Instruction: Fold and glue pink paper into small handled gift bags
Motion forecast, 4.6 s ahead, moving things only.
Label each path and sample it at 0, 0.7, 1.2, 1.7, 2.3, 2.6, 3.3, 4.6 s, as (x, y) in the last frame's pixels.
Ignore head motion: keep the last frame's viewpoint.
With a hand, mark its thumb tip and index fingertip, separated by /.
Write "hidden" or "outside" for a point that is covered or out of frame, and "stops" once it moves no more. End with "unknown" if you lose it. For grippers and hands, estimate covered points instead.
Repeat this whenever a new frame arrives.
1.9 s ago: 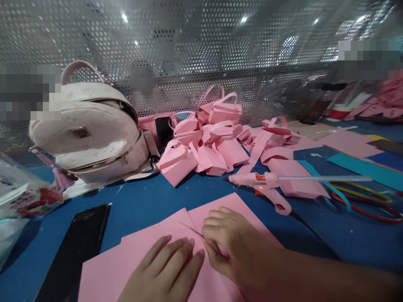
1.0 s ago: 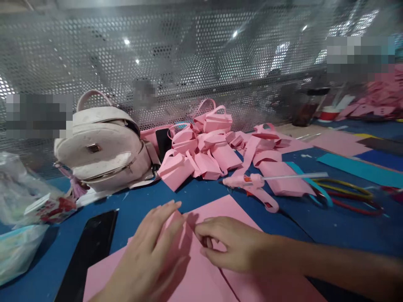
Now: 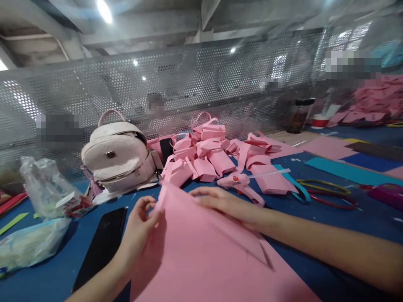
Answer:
small pink paper sheet: (201, 247) (224, 254) (223, 261) (223, 265) (221, 261) (223, 260) (217, 249) (216, 246)
narrow pink paper strip: hidden (184, 227) (183, 236) (181, 244) (180, 237) (178, 240) (173, 240) (175, 242)
left hand: (169, 207)/(156, 204) (191, 246)/(179, 246) (187, 247)/(176, 254) (186, 245)/(181, 255) (186, 249)/(175, 255) (186, 248)/(177, 254) (181, 248)/(168, 251) (176, 264)/(165, 258)
right hand: (192, 202)/(188, 202) (202, 227)/(188, 226) (196, 240)/(187, 242) (188, 246)/(186, 245) (189, 242)/(185, 241) (189, 240)/(188, 241) (195, 236)/(199, 231) (197, 232)/(197, 223)

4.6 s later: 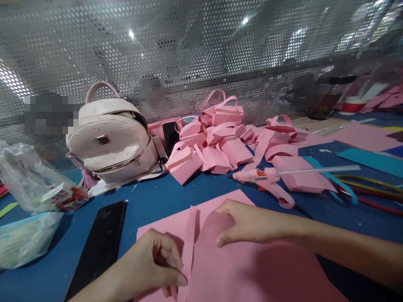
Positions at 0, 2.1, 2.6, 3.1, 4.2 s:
small pink paper sheet: (246, 267) (157, 253) (131, 221) outside (112, 250)
narrow pink paper strip: (188, 256) hidden (221, 292) outside outside
small pink paper gift bag: (184, 165) (184, 165) (184, 165) (184, 165) (145, 172)
right hand: (217, 246)/(214, 229) (157, 188)/(153, 188) (130, 190)/(124, 173) (72, 192)/(51, 188) (148, 142)/(138, 141)

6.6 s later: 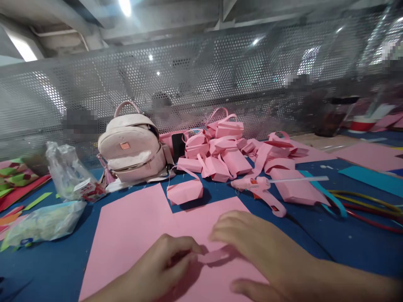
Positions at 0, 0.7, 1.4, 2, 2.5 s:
narrow pink paper strip: (211, 256) (208, 243) (225, 251) (214, 273) (215, 251)
left hand: (194, 255)/(206, 264) (172, 217)/(175, 221) (179, 247)/(175, 249) (184, 286)/(213, 292) (203, 250)/(200, 272)
right hand: (223, 274)/(215, 247) (237, 241)/(242, 254) (243, 257)/(226, 262) (228, 265)/(235, 273) (219, 240)/(225, 246)

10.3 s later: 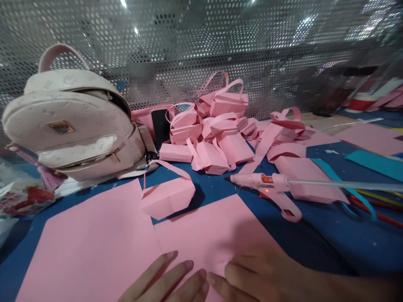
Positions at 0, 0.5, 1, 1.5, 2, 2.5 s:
narrow pink paper strip: hidden (213, 290) (215, 301) (211, 287) (218, 289) (223, 299)

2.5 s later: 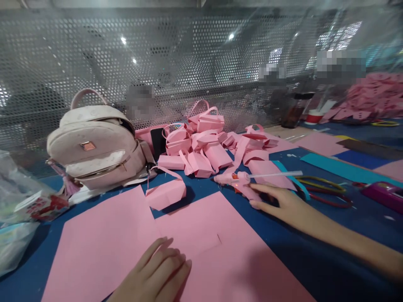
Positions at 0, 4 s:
narrow pink paper strip: (201, 248) (193, 246)
pink hot glue gun: (239, 182) (239, 241)
left hand: (184, 287)/(190, 262) (190, 239)/(193, 239)
right hand: (247, 199)/(242, 186) (237, 254)/(229, 253)

